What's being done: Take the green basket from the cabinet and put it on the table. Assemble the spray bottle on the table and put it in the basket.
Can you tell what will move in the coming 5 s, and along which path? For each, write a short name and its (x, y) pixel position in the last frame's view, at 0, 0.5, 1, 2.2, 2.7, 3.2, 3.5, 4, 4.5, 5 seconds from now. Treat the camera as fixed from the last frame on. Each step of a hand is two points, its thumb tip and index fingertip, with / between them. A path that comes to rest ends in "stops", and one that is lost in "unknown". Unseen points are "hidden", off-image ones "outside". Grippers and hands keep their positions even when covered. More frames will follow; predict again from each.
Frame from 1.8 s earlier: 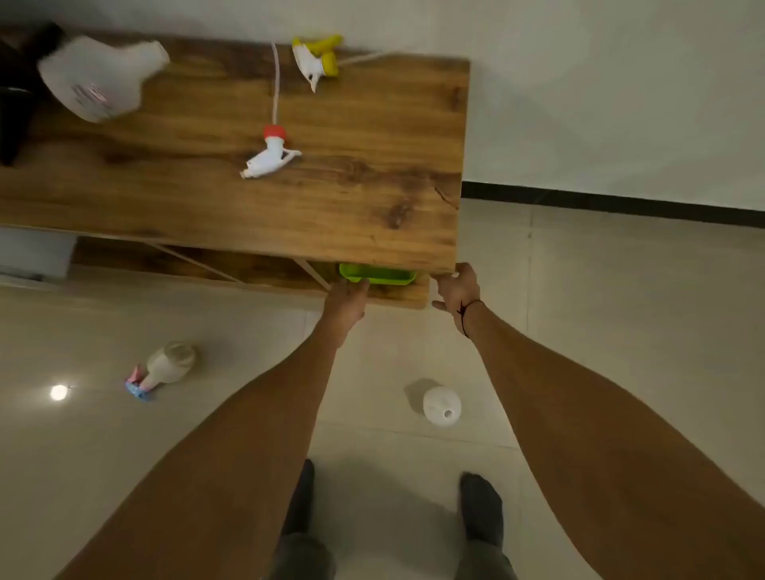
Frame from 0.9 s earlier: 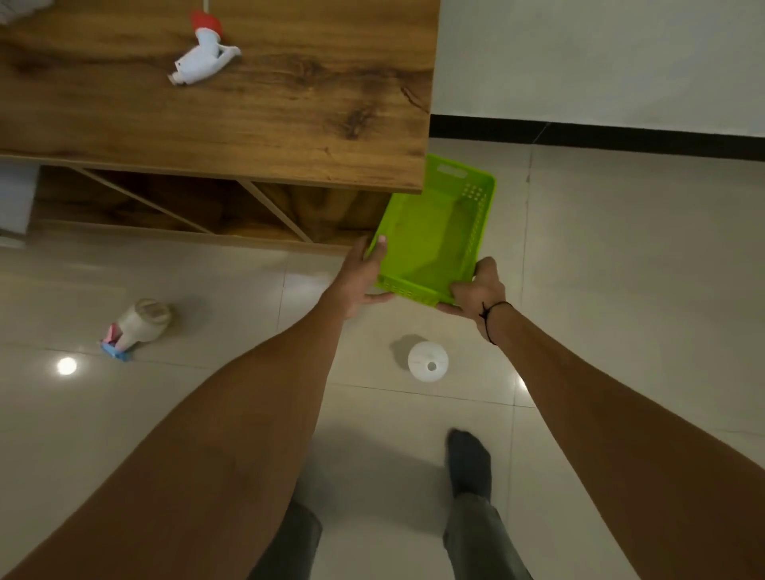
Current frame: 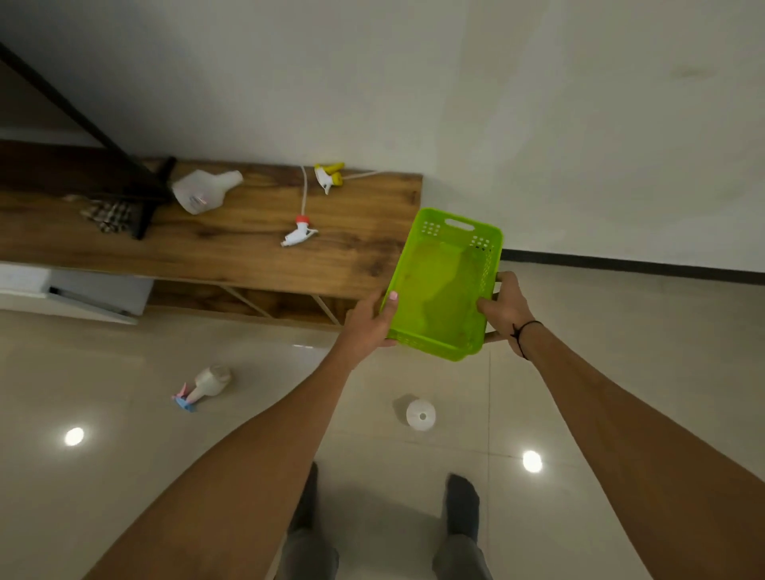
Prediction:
green plastic basket: (443, 283) (381, 225) (367, 230) (346, 214) stops
translucent white bottle: (203, 191) (203, 191) (203, 191) (203, 191) (203, 191) (218, 191) (233, 196) (239, 188) (257, 186) (271, 190)
white spray head with red collar: (300, 233) (300, 233) (300, 233) (300, 233) (291, 240) (291, 218) (287, 171) (297, 162) (282, 161) (288, 162)
left hand: (395, 291)/(396, 288) (327, 248)/(329, 244) (320, 253)/(322, 250) (252, 211)/(250, 208) (228, 183)/(218, 167) (210, 206)/(203, 166) (217, 209)/(211, 171) (227, 200)/(221, 158) (240, 195)/(248, 156) (254, 197)/(266, 164)
right hand: (482, 306)/(486, 283) (412, 249)/(425, 230) (393, 255)/(403, 238) (302, 210)/(304, 202) (291, 222)/(305, 209) (284, 195)/(289, 193) (278, 170)/(286, 172) (287, 164)/(291, 165) (274, 173)/(273, 158) (277, 177)/(276, 164)

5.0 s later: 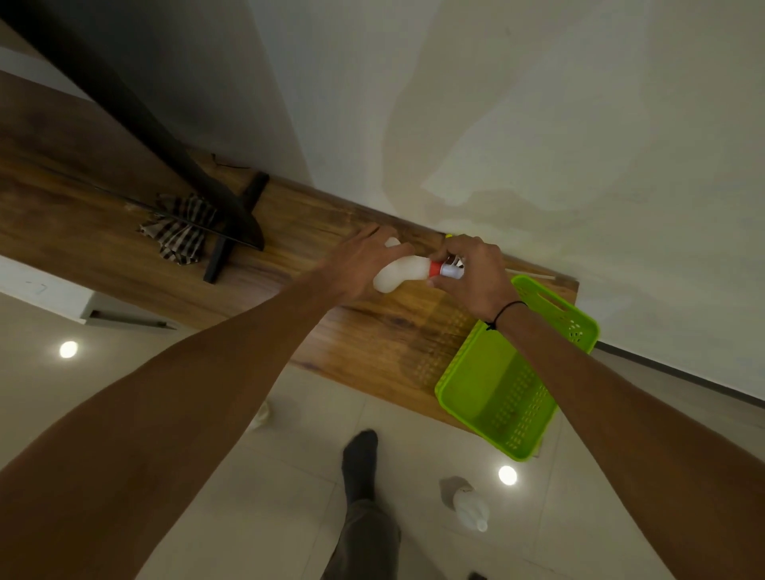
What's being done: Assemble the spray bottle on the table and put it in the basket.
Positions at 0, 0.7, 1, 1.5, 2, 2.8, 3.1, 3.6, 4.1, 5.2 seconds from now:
translucent white bottle: (393, 268) (409, 252) (410, 253) (407, 273) (426, 259) (425, 281) (436, 304) (510, 319) (522, 320) (519, 316)
white spray head with red collar: (448, 269) (467, 301) (463, 309) (479, 313) (504, 302) (507, 303) (505, 298) (574, 302) (538, 298) (559, 309)
left hand: (384, 295)/(408, 251) (389, 275)/(425, 246) (407, 262)/(429, 239) (427, 222)/(418, 262) (427, 273)/(433, 228) (423, 305)/(426, 263) (429, 345)/(455, 288) (522, 369)/(508, 291) (539, 345)/(523, 300) (470, 273)/(460, 265)
right hand: (429, 287)/(432, 270) (432, 260)/(447, 270) (428, 283)/(438, 276) (443, 310)/(462, 273) (481, 268)/(495, 287) (483, 286)/(500, 312) (477, 306)/(509, 314) (562, 326)/(621, 329) (552, 323)/(575, 317) (490, 266)/(496, 250)

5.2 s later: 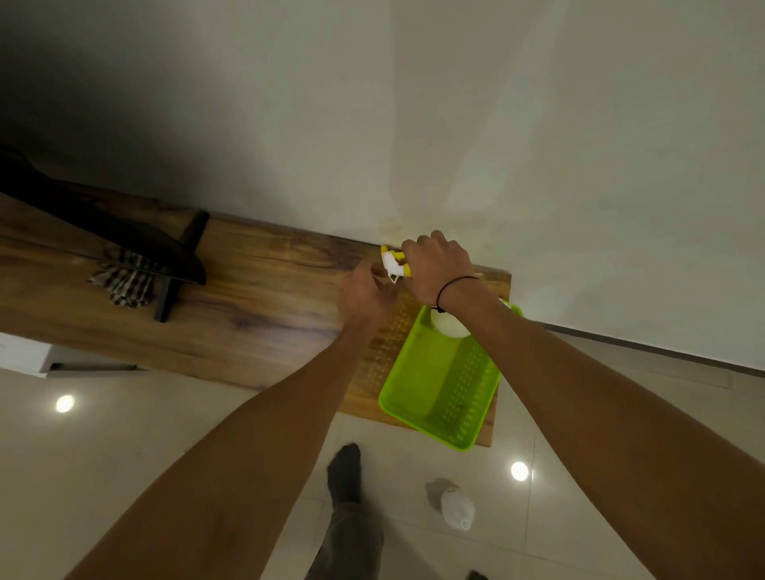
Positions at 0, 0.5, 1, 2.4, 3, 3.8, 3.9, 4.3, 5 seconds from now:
yellow and white spray head: (394, 263) (391, 251) (336, 229) (455, 496) (446, 476) (455, 479) (448, 478) (439, 471) (427, 476)
translucent white bottle: (457, 508) (457, 508) (457, 508) (457, 508) (460, 511) (431, 486) (428, 487) (424, 486) (417, 490)
left hand: (392, 282)/(384, 275) (360, 287)/(358, 280) (333, 295)/(329, 284) outside/(437, 543) (476, 536)/(451, 495) (443, 502)/(425, 474) (441, 504)/(423, 475) (434, 499)/(416, 473) (428, 499)/(416, 486)
right hand: (408, 273)/(413, 257) (397, 296)/(393, 253) (352, 259)/(349, 214) (465, 536)/(464, 517) (449, 508)/(448, 486) (455, 511)/(457, 489) (449, 508)/(450, 488) (440, 500)/(440, 483) (425, 506)/(425, 492)

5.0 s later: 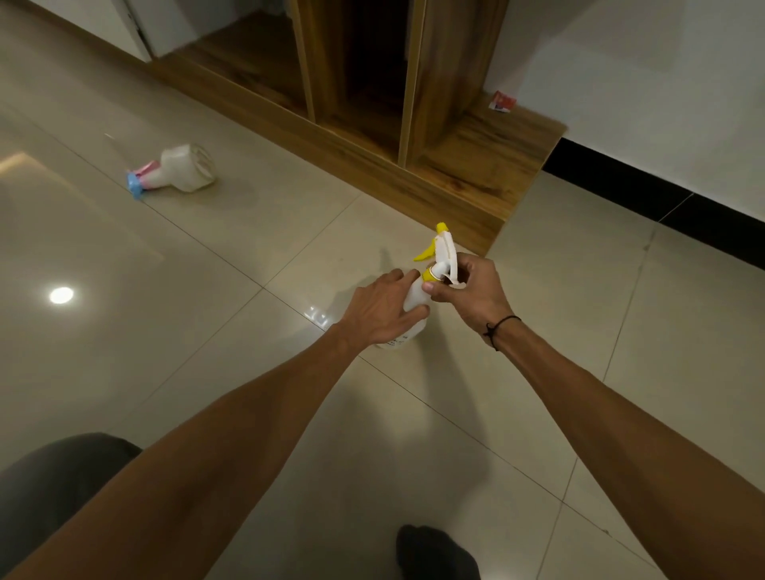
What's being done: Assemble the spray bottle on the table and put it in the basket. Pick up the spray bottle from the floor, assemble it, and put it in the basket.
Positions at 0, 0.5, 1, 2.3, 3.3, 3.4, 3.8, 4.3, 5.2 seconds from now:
yellow and white spray head: (441, 255) (452, 240) (460, 224) (479, 182) outside outside outside outside outside
translucent white bottle: (408, 316) (415, 284) (403, 276) (399, 247) (379, 128) (378, 52) outside outside outside
left hand: (426, 304)/(413, 288) (427, 284)/(405, 266) (425, 286)/(409, 235) (386, 236)/(396, 242) (414, 146)/(336, 104) (422, 62)/(325, 2) outside outside outside
right hand: (423, 289)/(430, 274) (424, 264)/(432, 257) (434, 250)/(436, 244) (450, 204)/(451, 206) outside/(431, 16) outside unknown

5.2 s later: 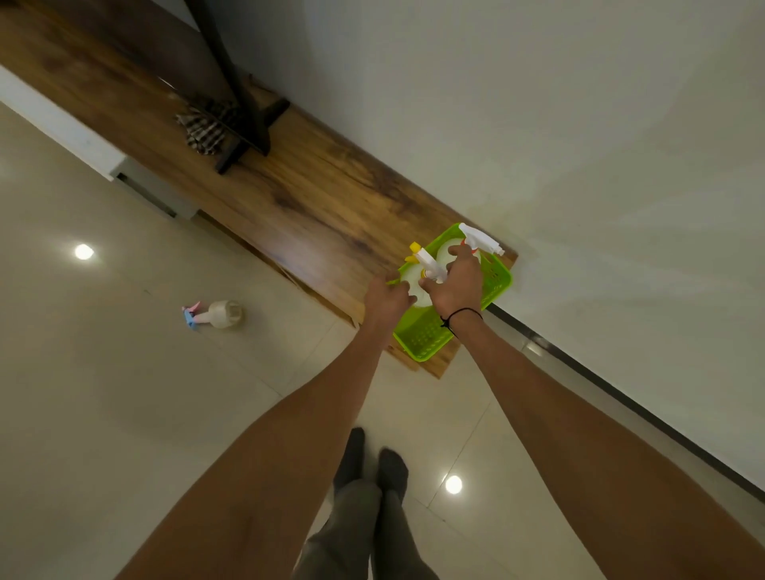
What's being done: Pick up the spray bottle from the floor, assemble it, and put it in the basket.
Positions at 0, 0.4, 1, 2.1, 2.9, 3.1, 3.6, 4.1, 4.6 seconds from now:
spray bottle with blue and pink head: (219, 315) (219, 315) (219, 315) (210, 314) (166, 279) (205, 275) (333, 309) (423, 321) (423, 327)
left hand: (403, 288)/(400, 277) (343, 279)/(349, 271) (152, 298)/(159, 292) (182, 330)/(186, 330) (171, 291)/(152, 280) (210, 297)/(189, 272) (352, 335)/(323, 298) (424, 350)/(406, 302) (407, 343)/(406, 319)
right hand: (418, 281)/(448, 255) (369, 240)/(398, 226) (164, 272)/(177, 254) (214, 331)/(216, 306) (160, 316)/(174, 269) (197, 314)/(213, 263) (346, 342)/(347, 288) (422, 351)/(440, 312) (416, 354)/(442, 322)

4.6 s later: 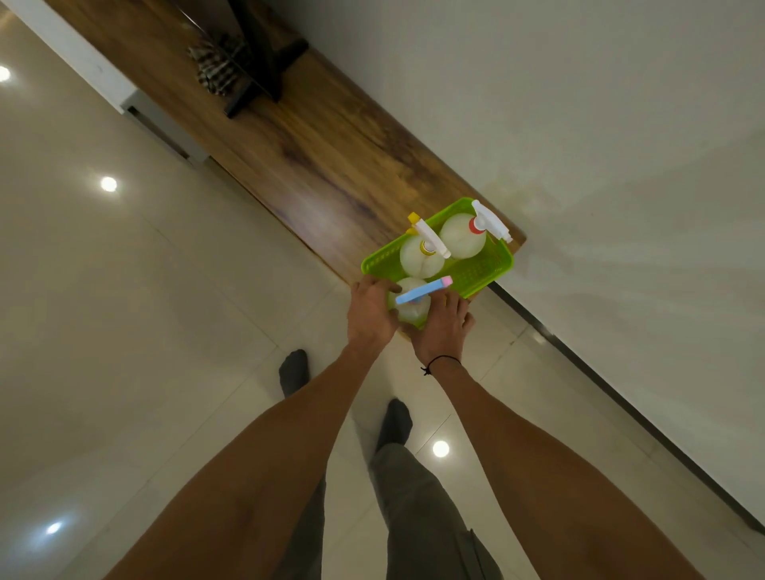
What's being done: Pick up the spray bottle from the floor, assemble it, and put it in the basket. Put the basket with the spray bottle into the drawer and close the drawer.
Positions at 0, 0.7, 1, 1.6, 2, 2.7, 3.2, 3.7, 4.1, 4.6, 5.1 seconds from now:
green plastic basket: (439, 262) (438, 262) (424, 260) (267, 238) (151, 220) (106, 188) (155, 224) (189, 243) stops
translucent white bottle: (463, 236) (463, 236) (443, 229) (262, 198) (135, 181) (78, 166) (130, 212) (168, 233) stops
white spray head with red collar: (489, 221) (489, 221) (467, 212) (251, 171) (93, 145) (27, 132) (100, 191) (147, 222) stops
yellow and white spray head: (428, 236) (428, 236) (406, 236) (217, 231) (82, 216) (47, 185) (122, 228) (167, 251) stops
translucent white bottle: (421, 256) (421, 256) (403, 256) (247, 247) (130, 233) (88, 199) (142, 233) (178, 250) stops
spray bottle with blue and pink head: (414, 299) (411, 297) (400, 300) (275, 286) (172, 261) (129, 203) (174, 230) (205, 248) stops
white drawer: (69, 55) (69, 55) (69, 55) (69, 55) (69, 55) (69, 55) (69, 55) (69, 55) (69, 55) (69, 55) (71, 84)
left hand: (394, 313)/(396, 290) (381, 278)/(374, 262) (362, 283)/(359, 267) (218, 298)/(220, 278) (106, 288)/(111, 257) (68, 215)/(56, 194) (140, 246)/(125, 237) (178, 260)/(168, 256) (176, 267)/(164, 257) (113, 207)/(114, 196) (68, 63)/(62, 76)
right hand: (402, 325)/(432, 297) (439, 300)/(463, 291) (430, 301)/(461, 283) (291, 263)/(307, 239) (178, 229)/(188, 202) (130, 180)/(135, 157) (180, 210)/(172, 203) (210, 231)/(204, 224) (209, 226)/(205, 216) (172, 171)/(179, 171) (161, 157)/(167, 152)

